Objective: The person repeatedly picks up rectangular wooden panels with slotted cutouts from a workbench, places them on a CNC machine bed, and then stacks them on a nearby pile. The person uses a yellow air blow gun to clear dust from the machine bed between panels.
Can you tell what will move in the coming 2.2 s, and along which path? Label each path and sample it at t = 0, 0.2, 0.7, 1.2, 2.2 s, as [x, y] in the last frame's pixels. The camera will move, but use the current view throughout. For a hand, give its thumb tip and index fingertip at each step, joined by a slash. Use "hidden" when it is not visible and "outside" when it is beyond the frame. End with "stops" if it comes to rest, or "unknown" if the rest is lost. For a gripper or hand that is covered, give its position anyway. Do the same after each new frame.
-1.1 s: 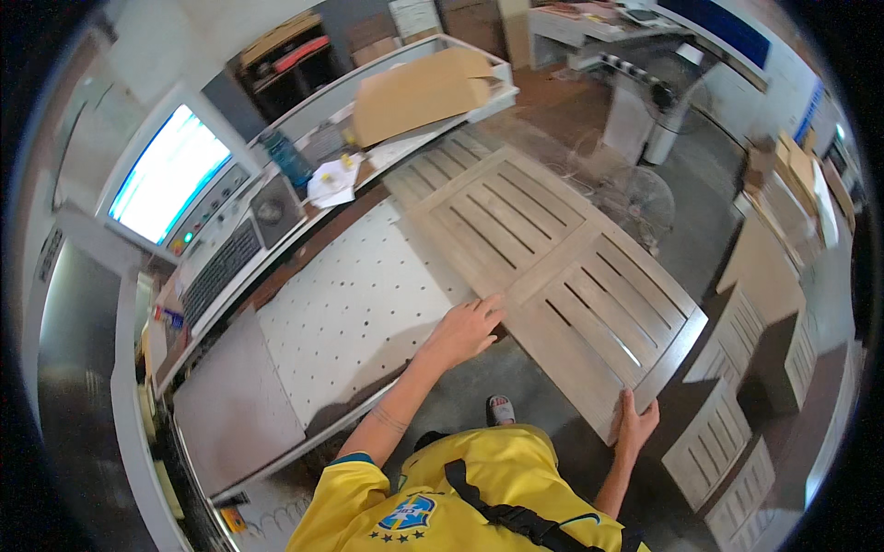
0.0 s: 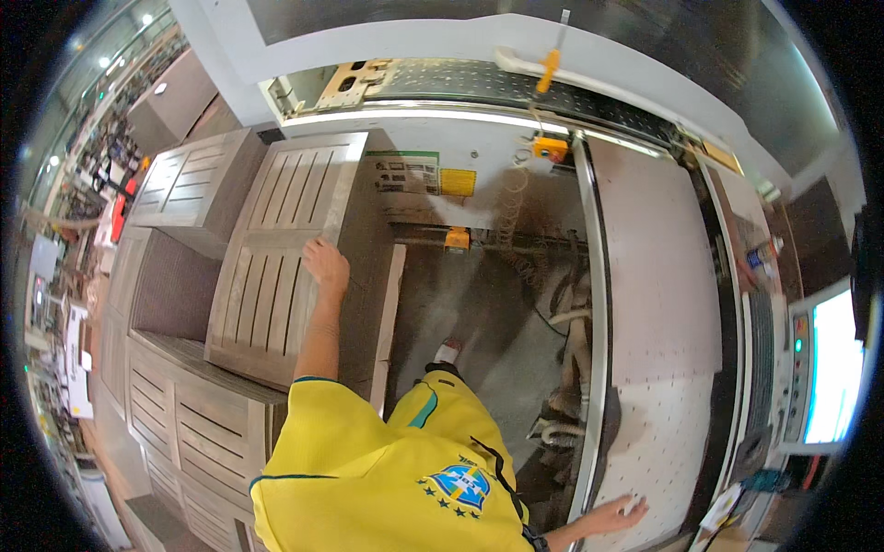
slotted wooden panel: [279, 240] [290, 237] [337, 236] [441, 242] [690, 278]
left hand: [348, 253]/[328, 239] [349, 257]/[332, 243] [382, 280]/[383, 257] [436, 339]/[448, 295] [626, 267]/[650, 273]
right hand: [628, 502]/[640, 509] [636, 414]/[649, 411] [553, 303]/[566, 292] [502, 279]/[501, 265] [622, 363]/[623, 349]

